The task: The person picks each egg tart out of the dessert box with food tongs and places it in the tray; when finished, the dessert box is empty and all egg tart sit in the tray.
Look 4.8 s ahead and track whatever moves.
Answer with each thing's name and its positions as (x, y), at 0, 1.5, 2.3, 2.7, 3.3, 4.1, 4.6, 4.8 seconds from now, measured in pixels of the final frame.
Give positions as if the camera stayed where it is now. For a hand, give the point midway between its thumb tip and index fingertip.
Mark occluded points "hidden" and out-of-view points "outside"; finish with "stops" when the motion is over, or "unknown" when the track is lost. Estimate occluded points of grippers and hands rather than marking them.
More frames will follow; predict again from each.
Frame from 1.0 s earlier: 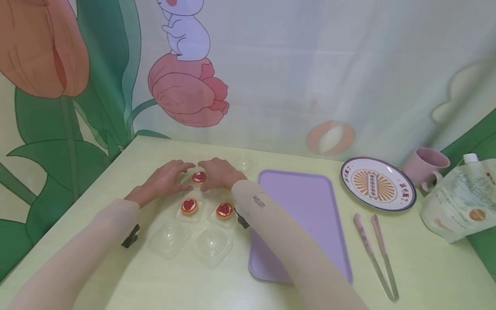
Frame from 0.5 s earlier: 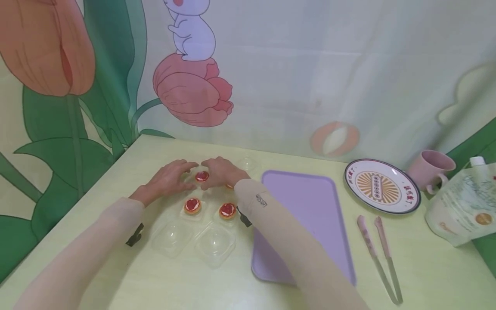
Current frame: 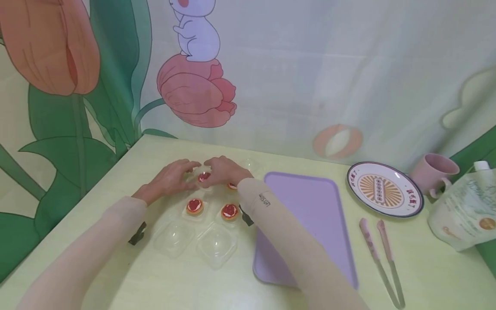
clear plastic dome lid: (201, 173) (191, 156) (184, 160) (172, 170) (165, 189) (161, 195) stops
left hand: (204, 175) (191, 149) (181, 151) (170, 162) (164, 180) (161, 185) stops
right hand: (206, 173) (198, 157) (196, 154) (185, 163) (178, 180) (173, 187) (173, 185) (176, 182)

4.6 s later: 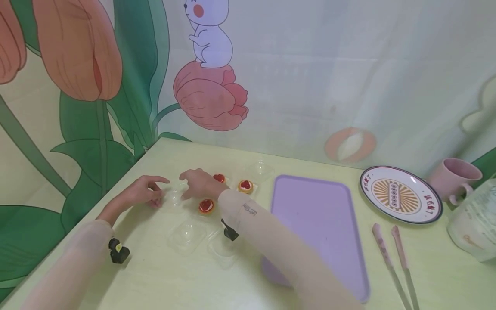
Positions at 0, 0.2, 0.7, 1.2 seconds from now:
left hand: (173, 185) (174, 185) (168, 178) (181, 169)
right hand: (186, 186) (189, 183) (218, 174) (266, 176)

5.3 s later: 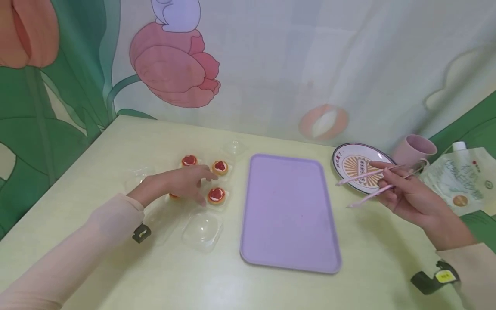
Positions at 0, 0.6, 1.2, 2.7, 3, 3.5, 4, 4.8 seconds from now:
pink-tipped metal food tongs: (384, 181) (324, 173) (274, 173) (227, 174) (227, 175) (224, 176) (227, 177) (238, 171)
right hand: (368, 168) (324, 166) (271, 167) (225, 178) (223, 179) (220, 182) (221, 182) (230, 176)

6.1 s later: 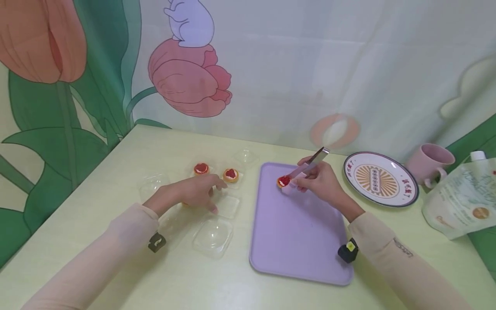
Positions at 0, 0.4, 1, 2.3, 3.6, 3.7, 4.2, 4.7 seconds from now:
pink-tipped metal food tongs: (305, 169) (305, 169) (312, 166) (287, 152) (250, 157) (249, 157) stops
left hand: (224, 196) (225, 196) (226, 195) (230, 169) stops
right hand: (292, 173) (293, 172) (297, 169) (274, 155) (244, 160) (243, 160) stops

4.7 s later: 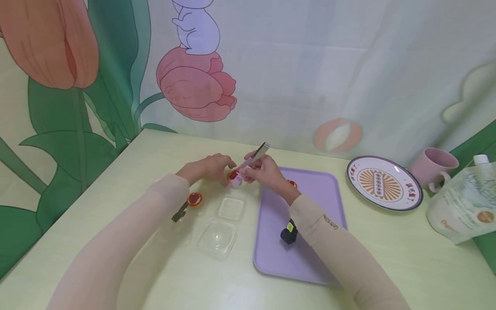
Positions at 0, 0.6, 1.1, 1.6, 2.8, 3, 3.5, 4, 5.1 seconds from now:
pink-tipped metal food tongs: (250, 163) (252, 163) (261, 154) (307, 152) (333, 170) (336, 170) (341, 167) (341, 166) (276, 156)
egg tart with red topping: (234, 177) (237, 175) (243, 167) (281, 161) (310, 187) stops
left hand: (234, 174) (234, 175) (235, 175) (234, 175) (235, 175) (235, 175) (235, 175) (235, 172) (192, 188)
right hand: (244, 165) (246, 165) (253, 157) (291, 154) (319, 171) (320, 171) (322, 168) (322, 167) (264, 157)

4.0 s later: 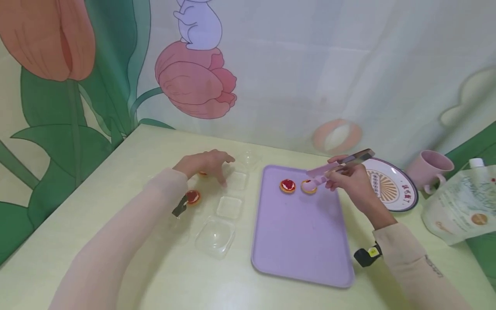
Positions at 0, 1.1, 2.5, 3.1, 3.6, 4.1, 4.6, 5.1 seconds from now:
pink-tipped metal food tongs: (340, 166) (276, 155) (203, 178) (200, 178) (195, 177) (198, 177) (199, 177) (224, 165)
egg tart with red topping: (192, 197) (192, 197) (192, 197) (189, 198) (186, 197) (186, 197) (188, 195) (204, 181)
left hand: (233, 170) (190, 185) (190, 190) unknown
right hand: (321, 167) (264, 155) (203, 179) (200, 178) (195, 181) (196, 182) (198, 181) (219, 168)

